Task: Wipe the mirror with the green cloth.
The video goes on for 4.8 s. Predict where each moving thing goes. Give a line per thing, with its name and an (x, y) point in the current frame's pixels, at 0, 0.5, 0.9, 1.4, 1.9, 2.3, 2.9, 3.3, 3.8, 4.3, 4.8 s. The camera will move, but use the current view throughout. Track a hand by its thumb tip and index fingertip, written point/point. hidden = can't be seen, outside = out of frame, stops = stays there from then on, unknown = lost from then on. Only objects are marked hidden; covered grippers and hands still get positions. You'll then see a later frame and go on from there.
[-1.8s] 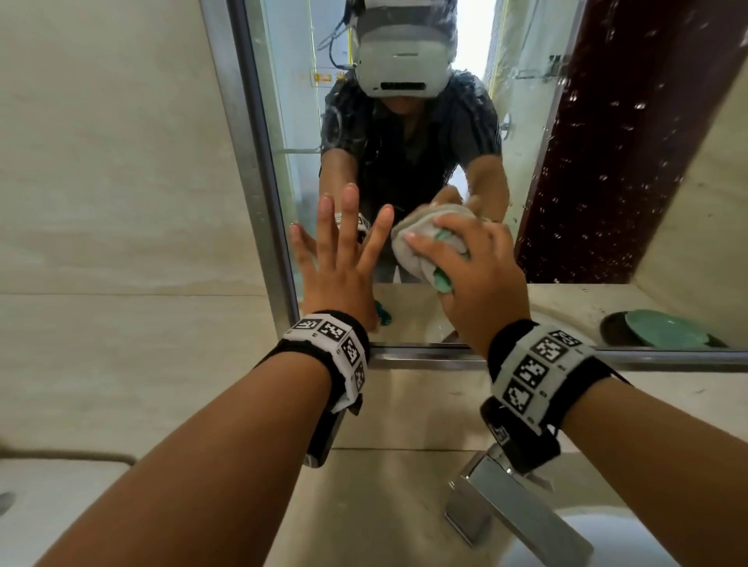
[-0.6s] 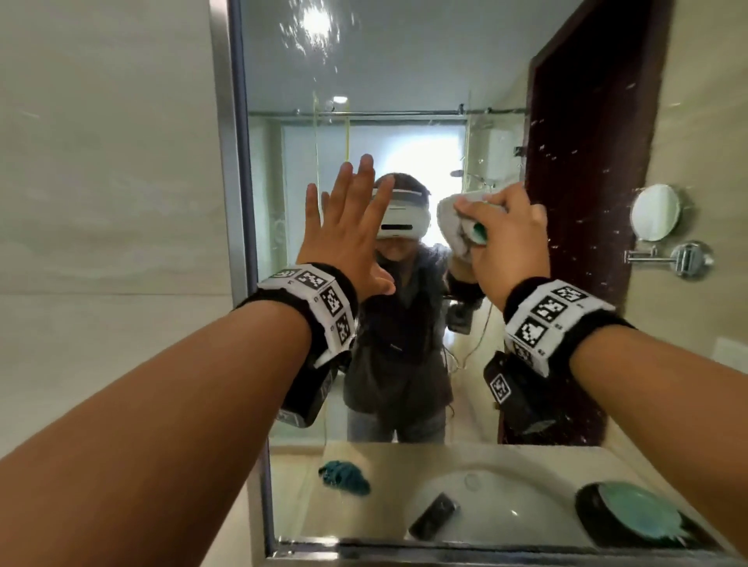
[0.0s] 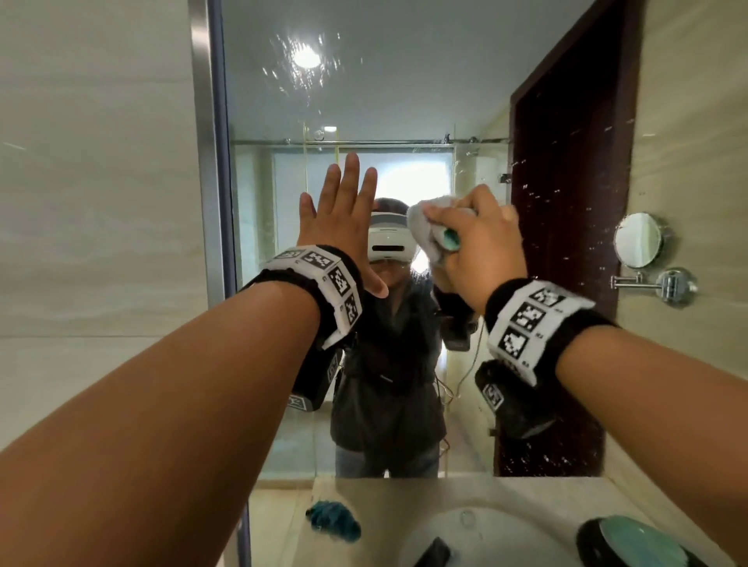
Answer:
green and grey cloth: (435, 228) (457, 182) (460, 169) (449, 156) (416, 160) (367, 42) (317, 35) (353, 24) (416, 103) (457, 138) (451, 169)
left hand: (387, 290)/(369, 168) (385, 294)/(369, 169) (383, 296)/(368, 169) (384, 297)/(371, 168) (341, 166)/(314, 57) (342, 172)/(317, 65) (343, 192)/(314, 65) (343, 191)/(314, 65) (345, 193)/(314, 65) (345, 254)/(340, 143) (354, 298)/(340, 176)
right hand: (435, 249)/(420, 212) (460, 200)/(448, 158) (466, 179)/(452, 141) (450, 169)/(435, 129) (426, 163)/(398, 134) (365, 48)/(351, 20) (314, 27)/(305, 15) (350, 29)/outside (428, 120)/(406, 77) (468, 157)/(455, 111) (457, 190)/(441, 146)

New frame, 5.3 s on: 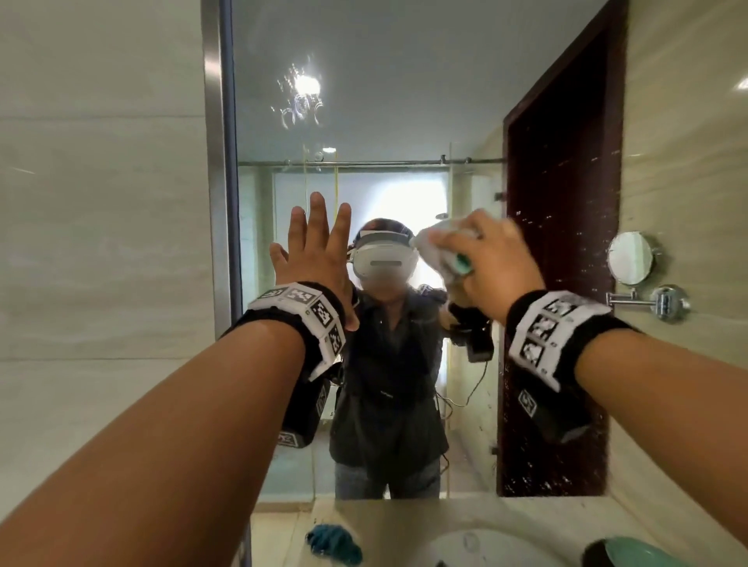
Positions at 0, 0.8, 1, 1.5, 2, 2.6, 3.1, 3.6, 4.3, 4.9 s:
green and grey cloth: (444, 250) (532, 192) (486, 235) (540, 139) (525, 213) (547, 208) (534, 222) (519, 259) (577, 248) (563, 284)
left hand: (358, 324)/(342, 205) (435, 284)/(405, 154) (459, 282)/(435, 162) (468, 282)/(434, 171) (470, 286)/(433, 170) (473, 289)/(434, 170) (472, 291)/(434, 170) (474, 289)/(445, 174) (466, 390)/(466, 269) (467, 392)/(467, 272)
right hand: (457, 269)/(433, 234) (549, 199)/(533, 164) (499, 250)/(475, 217) (555, 145)/(531, 115) (536, 225)/(512, 190) (560, 219)/(537, 193) (547, 238)/(522, 206) (539, 278)/(511, 244) (589, 264)/(568, 231) (571, 299)/(553, 263)

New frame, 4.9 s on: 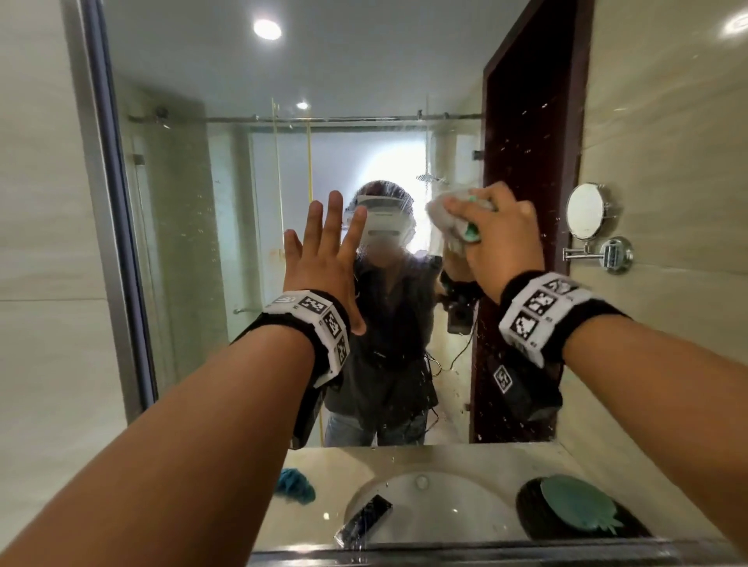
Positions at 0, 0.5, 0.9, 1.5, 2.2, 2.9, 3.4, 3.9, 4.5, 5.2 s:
green and grey cloth: (456, 219) (418, 346) (418, 259) (415, 286) (380, 300) (429, 331) (397, 418) (409, 506) (388, 528) (423, 509)
left hand: (364, 330)/(360, 208) (364, 326)/(359, 206) (359, 391)/(344, 276) (353, 398)/(341, 286) (350, 400)/(337, 298) (342, 436)/(327, 352) (335, 469)/(323, 387) (330, 475)/(325, 393) (334, 492)/(323, 407) (335, 501)/(322, 414)
right hand: (463, 235)/(446, 197) (435, 390)/(402, 357) (424, 279)/(402, 246) (422, 299)/(400, 269) (388, 315)/(364, 285) (430, 347)/(414, 314) (408, 443)/(384, 414) (434, 549)/(397, 527) outside/(377, 547) (435, 532)/(408, 515)

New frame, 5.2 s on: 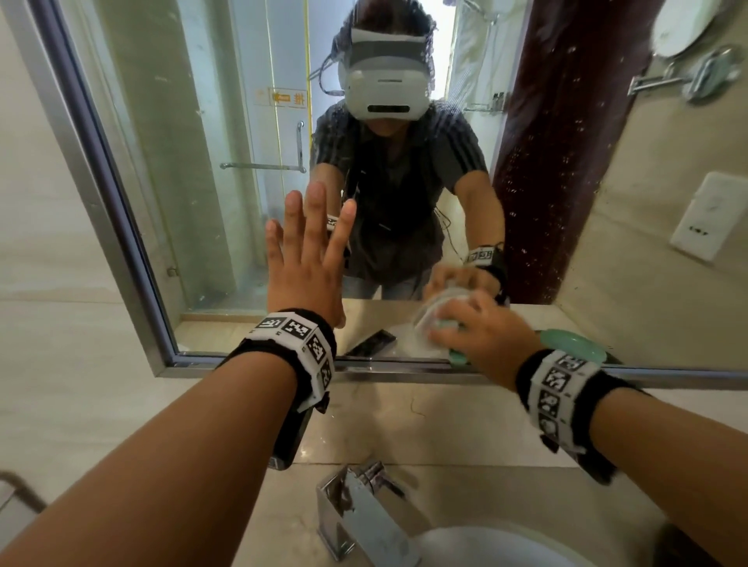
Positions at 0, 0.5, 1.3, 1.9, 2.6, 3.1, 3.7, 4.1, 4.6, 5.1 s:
green and grey cloth: (445, 324) (465, 278) (411, 305) (236, 348) (40, 454) (99, 450) (77, 403) (105, 313) (73, 318) (80, 307)
left hand: (349, 311)/(339, 199) (352, 317)/(342, 202) (392, 312)/(375, 264) (194, 356)/(178, 294) (95, 406)/(56, 354) (0, 366)/outside outside (38, 410)/(107, 232) (91, 354)/(60, 279) (39, 308)/(58, 277)
right hand: (455, 347)/(430, 328) (469, 309)/(454, 283) (413, 280)/(427, 284) (285, 261)/(308, 288) (36, 327)/(126, 216) (266, 347)/(206, 373) (230, 281)/(226, 285) (185, 235)/(147, 214) (69, 357)/(132, 152) (144, 262)/(97, 222)

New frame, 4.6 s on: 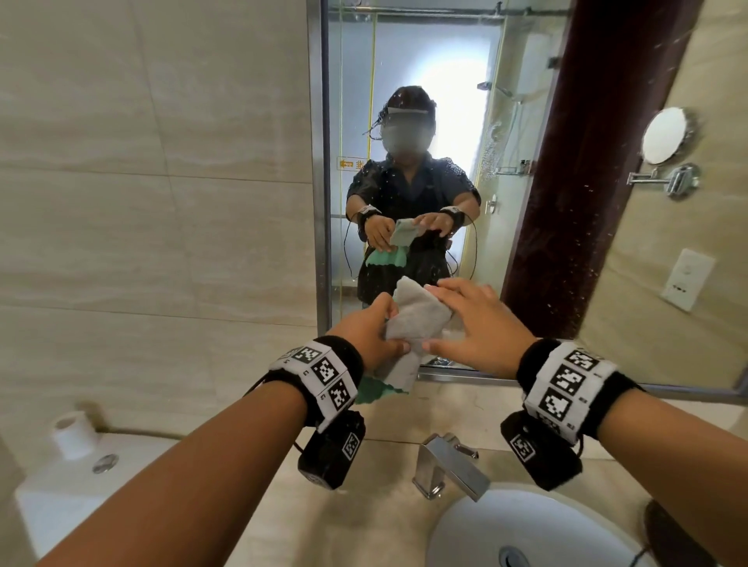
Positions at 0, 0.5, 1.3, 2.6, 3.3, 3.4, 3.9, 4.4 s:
green and grey cloth: (408, 332) (407, 329) (403, 317) (421, 249) (407, 118) (408, 79) (420, 43) (418, 23)
left hand: (410, 343)/(397, 320) (394, 329)/(386, 318) (408, 324)/(395, 289) (432, 255)/(421, 225) (413, 137)/(403, 99) (409, 99)/(404, 56) (421, 69)/(421, 31) (409, 40)/outside
right hand: (422, 342)/(423, 282) (433, 316)/(418, 304) (407, 335)/(404, 302) (434, 271)/(443, 250) (455, 163)/(449, 116) (467, 117)/(471, 57) (467, 97)/(491, 4) (466, 98)/(492, 2)

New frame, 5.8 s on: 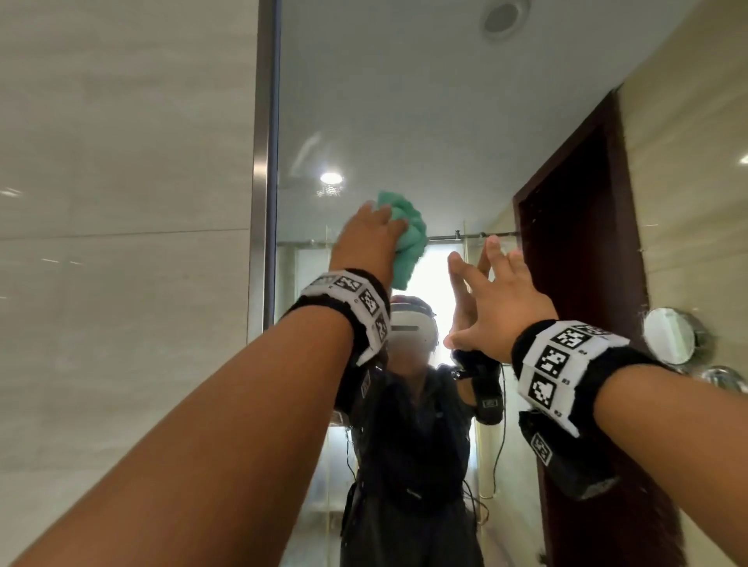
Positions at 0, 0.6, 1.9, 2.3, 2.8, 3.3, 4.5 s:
green and grey cloth: (399, 235) (386, 225) (444, 338) (440, 456) (327, 365) (323, 363) (320, 474)
left hand: (392, 246)/(406, 216) (384, 242)/(394, 206) (455, 380)/(481, 324) (450, 499)/(485, 455) (345, 402)/(350, 333) (318, 391)/(333, 330) (332, 519)/(326, 455)
right hand: (447, 344)/(455, 252) (447, 343)/(454, 251) (477, 434)/(499, 331) (487, 455)/(488, 360) (407, 462)/(410, 355) (404, 466)/(410, 355) outside/(402, 481)

